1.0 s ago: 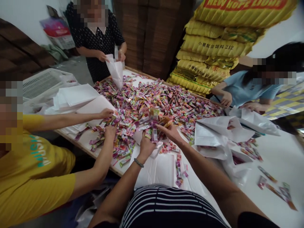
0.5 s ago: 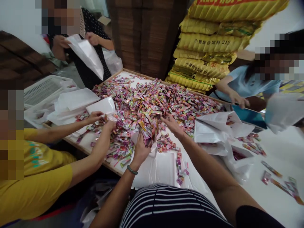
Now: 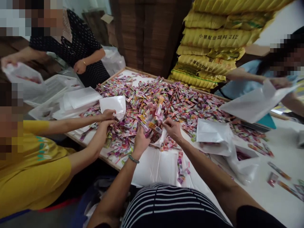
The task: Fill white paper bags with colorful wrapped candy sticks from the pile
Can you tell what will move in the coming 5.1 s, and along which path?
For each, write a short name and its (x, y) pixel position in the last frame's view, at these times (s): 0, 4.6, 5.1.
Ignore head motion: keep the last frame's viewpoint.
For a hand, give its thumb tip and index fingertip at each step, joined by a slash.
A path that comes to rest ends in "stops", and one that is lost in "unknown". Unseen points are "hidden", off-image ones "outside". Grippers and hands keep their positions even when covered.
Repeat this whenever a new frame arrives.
white paper bag: (156, 135) (171, 128) (180, 115)
bunch of wrapped candy sticks: (153, 122) (164, 134) hidden
left hand: (151, 136)/(145, 124) (159, 142)/(162, 128) (157, 127)/(149, 122)
right hand: (164, 122)/(165, 126) (188, 141)/(178, 129) (190, 105)/(187, 106)

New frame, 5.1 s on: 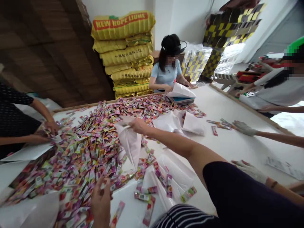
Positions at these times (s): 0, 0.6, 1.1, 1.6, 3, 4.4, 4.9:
white paper bag: (130, 141) (174, 108) (181, 96) stops
white paper bag: (127, 204) (127, 204) (127, 204) (127, 204) (127, 204) (115, 203) (114, 196)
left hand: (108, 177)/(101, 174) (140, 209)/(121, 210) (157, 206)/(151, 193) (131, 208)/(118, 207) (155, 197)/(146, 188) (131, 195)/(130, 181) (134, 181)/(128, 167)
right hand: (130, 127)/(129, 129) (171, 116)/(172, 117) (174, 190)/(170, 186) (144, 200)/(135, 195) (146, 161)/(135, 152) unknown

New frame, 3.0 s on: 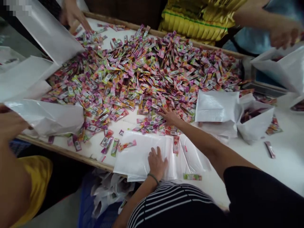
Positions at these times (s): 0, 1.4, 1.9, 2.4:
white paper bag: (138, 155) (128, 144) (138, 140) (130, 144)
left hand: (161, 157)/(156, 147) (143, 145)/(145, 134) (156, 142)/(155, 125) (165, 141)/(158, 119)

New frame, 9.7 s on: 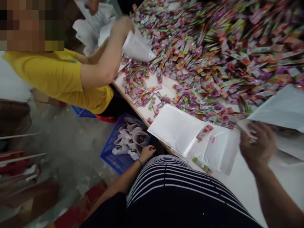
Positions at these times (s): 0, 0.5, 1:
left hand: (155, 150)/(155, 149) (133, 185)/(132, 187) (127, 167)/(126, 169)
right hand: (240, 131)/(246, 121) (146, 161)/(146, 156) (135, 145)/(133, 139)

